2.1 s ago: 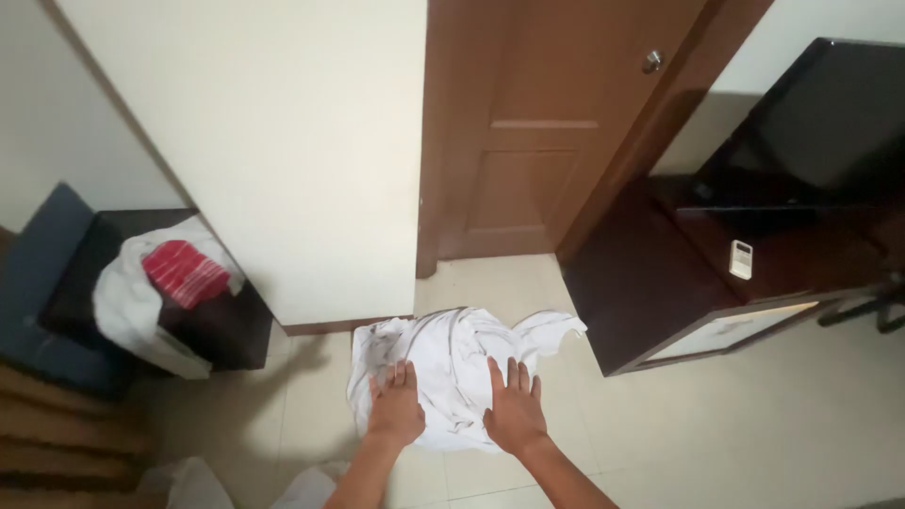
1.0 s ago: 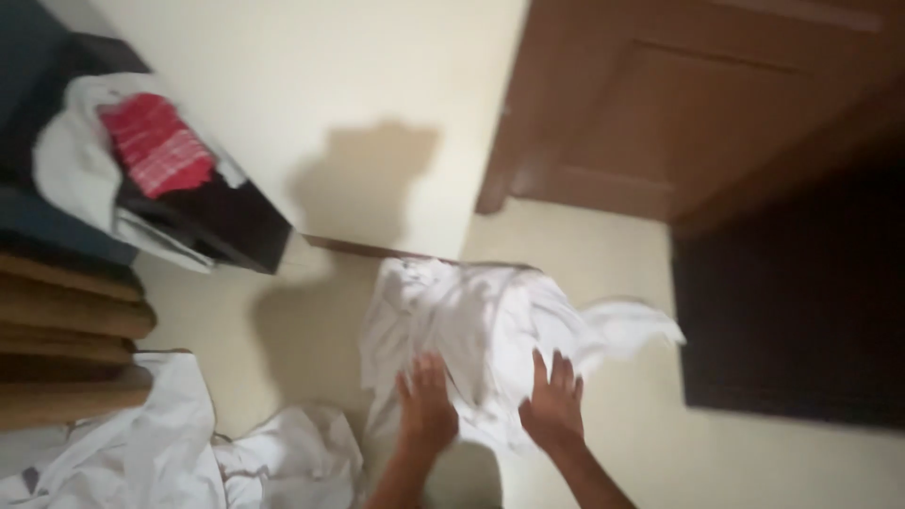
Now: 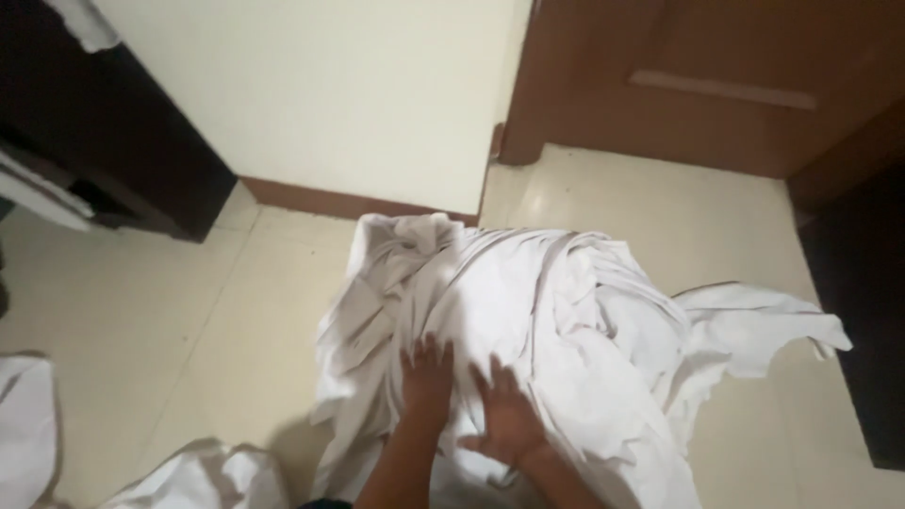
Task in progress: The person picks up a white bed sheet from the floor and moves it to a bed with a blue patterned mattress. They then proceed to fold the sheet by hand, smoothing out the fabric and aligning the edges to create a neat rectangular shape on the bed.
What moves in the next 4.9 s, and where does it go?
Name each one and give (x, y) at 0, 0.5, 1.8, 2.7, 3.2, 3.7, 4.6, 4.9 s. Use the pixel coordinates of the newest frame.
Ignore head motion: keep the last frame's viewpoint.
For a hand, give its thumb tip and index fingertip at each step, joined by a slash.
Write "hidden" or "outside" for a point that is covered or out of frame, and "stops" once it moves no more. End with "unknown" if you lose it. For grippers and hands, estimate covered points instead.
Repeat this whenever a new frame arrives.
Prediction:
white bed sheet: (516, 353) (505, 355) (508, 366) (537, 343) (546, 352) (560, 341) (416, 284) (416, 284)
left hand: (439, 384)/(446, 338) (487, 354)/(489, 339) (461, 432)/(447, 343) (647, 381)/(645, 336) (469, 336)/(462, 315) (396, 355)/(368, 322) (443, 343)/(433, 292) (398, 339)/(368, 287)
right hand: (464, 443)/(473, 363) (521, 370)/(507, 338) (500, 430)/(468, 363) (680, 356)/(672, 322) (532, 334)/(524, 297) (489, 357)/(486, 312) (506, 348)/(512, 305) (442, 339)/(441, 293)

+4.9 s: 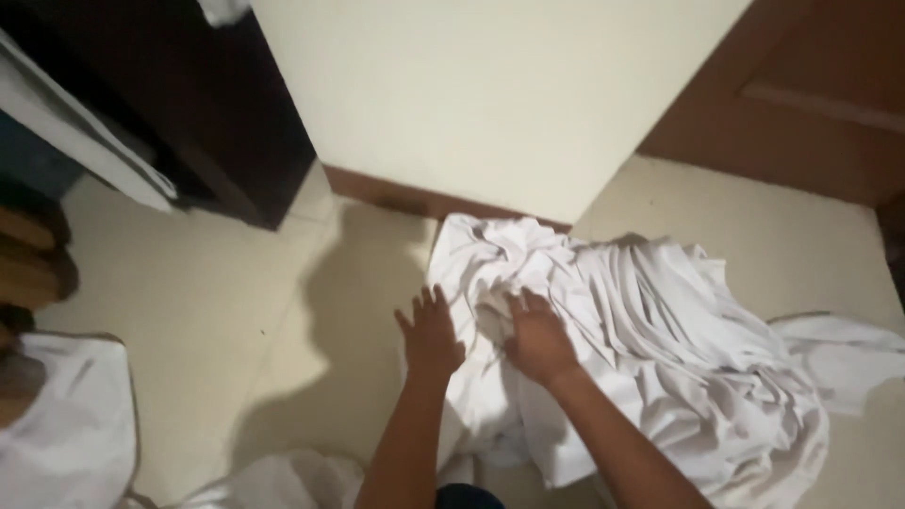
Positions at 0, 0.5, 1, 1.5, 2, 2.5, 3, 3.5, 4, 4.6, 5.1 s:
white bed sheet: (68, 431) (68, 431) (68, 431) (68, 431) outside outside outside outside outside outside outside
left hand: (461, 340)/(433, 283) (416, 337)/(382, 288) (319, 424)/(255, 392) outside outside (320, 496)/(291, 470) outside (387, 475)/(368, 485) outside (287, 501)/outside outside
right hand: (512, 344)/(512, 295) (456, 320)/(439, 272) (355, 358)/(323, 322) (282, 508)/(240, 470) (329, 448)/(321, 454) (327, 441)/(260, 456) (347, 502)/outside (402, 395)/(390, 394) (341, 482)/(285, 431) (320, 432)/(270, 442) (231, 387)/(100, 412)

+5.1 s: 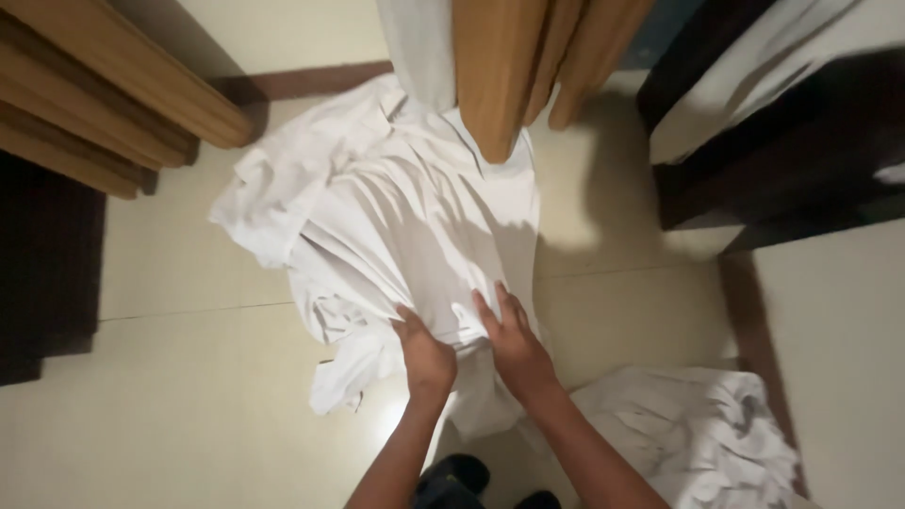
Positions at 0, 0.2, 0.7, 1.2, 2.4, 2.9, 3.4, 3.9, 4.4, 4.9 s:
white bed sheet: (403, 254) (378, 238) (244, 301) hidden hidden hidden hidden hidden hidden hidden
left hand: (432, 347)/(397, 307) (416, 352)/(381, 306) (305, 431)/(241, 349) outside unknown
right hand: (507, 338)/(478, 294) (502, 334)/(466, 282) (494, 384)/(400, 304) outside unknown

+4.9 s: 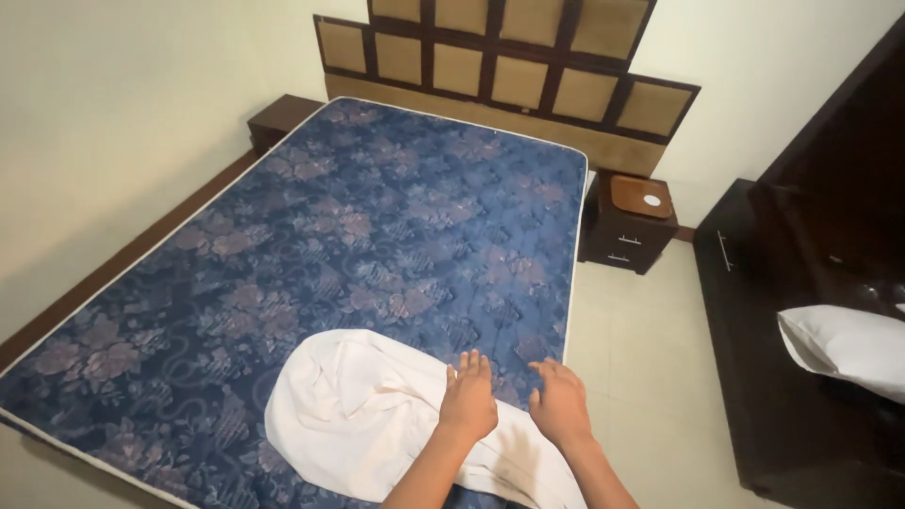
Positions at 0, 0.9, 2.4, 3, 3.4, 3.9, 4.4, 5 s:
white bed sheet: (403, 424) (403, 424) (403, 424) (403, 424) (403, 424) (403, 424) (403, 424) (410, 442)
left hand: (489, 399)/(480, 358) (474, 402)/(461, 357) (460, 424)/(453, 375) (424, 464)/(425, 415) (437, 499)/(443, 450) outside/(428, 497) outside outside
right hand: (537, 393)/(534, 364) (538, 411)/(546, 384) (523, 448)/(538, 418) (490, 502)/(509, 471) outside/(527, 506) outside outside outside

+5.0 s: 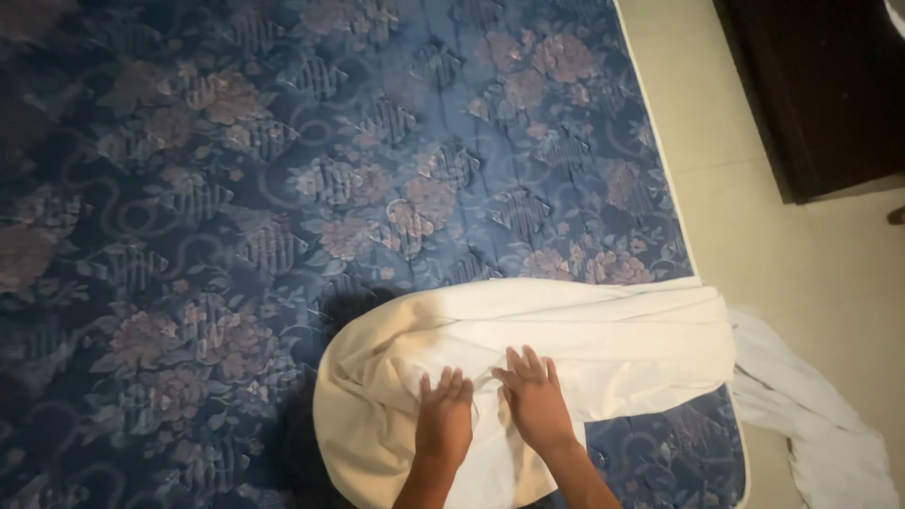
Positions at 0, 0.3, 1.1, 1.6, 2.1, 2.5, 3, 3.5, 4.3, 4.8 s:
white bed sheet: (509, 375) (514, 372) (562, 366) (539, 374) (523, 416) (523, 416) (529, 396) (583, 388) (562, 339) (510, 299)
left hand: (461, 402)/(464, 378) (436, 433)/(442, 417) (309, 451)/(318, 435) (363, 455)/(360, 415) (496, 501)/(498, 445) (500, 501)/(509, 470) (481, 482)/(502, 457) (400, 489)/(423, 458) (307, 479)/(307, 441) unknown
right hand: (506, 389)/(493, 368) (470, 434)/(460, 410) (357, 451)/(348, 432) (409, 473)/(403, 421) (541, 505)/(537, 445) (565, 508)/(565, 464) (553, 490)/(552, 443) (463, 484)/(482, 445) (340, 466)/(330, 437) (400, 369)/(388, 348)

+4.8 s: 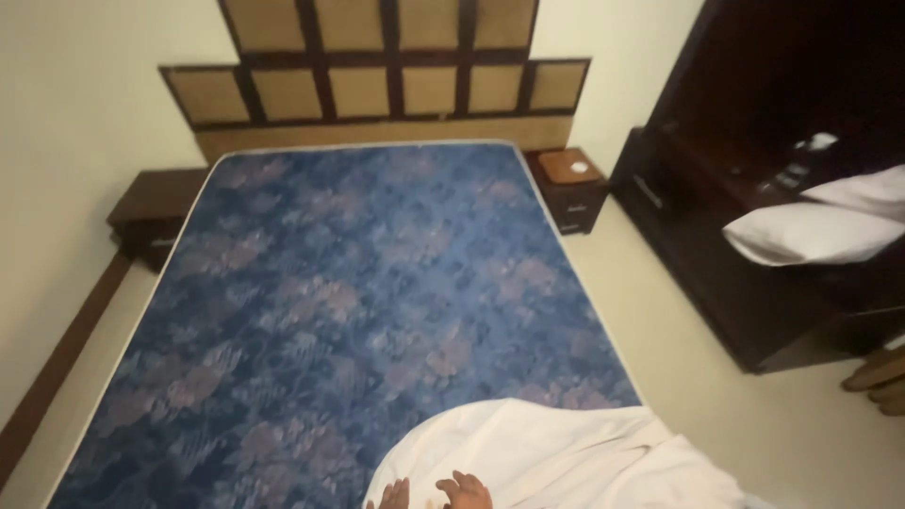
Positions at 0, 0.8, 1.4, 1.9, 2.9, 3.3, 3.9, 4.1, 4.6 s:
white bed sheet: (544, 460) (529, 456) (529, 456) (529, 456) (529, 456) (480, 470) (482, 492) (491, 497) (519, 463)
right hand: (448, 500)/(440, 477) (530, 494)/(526, 461) outside (622, 506)/(621, 472) (586, 460)/(579, 426) (596, 480)/(577, 449) outside/(604, 499) outside/(608, 507) outside

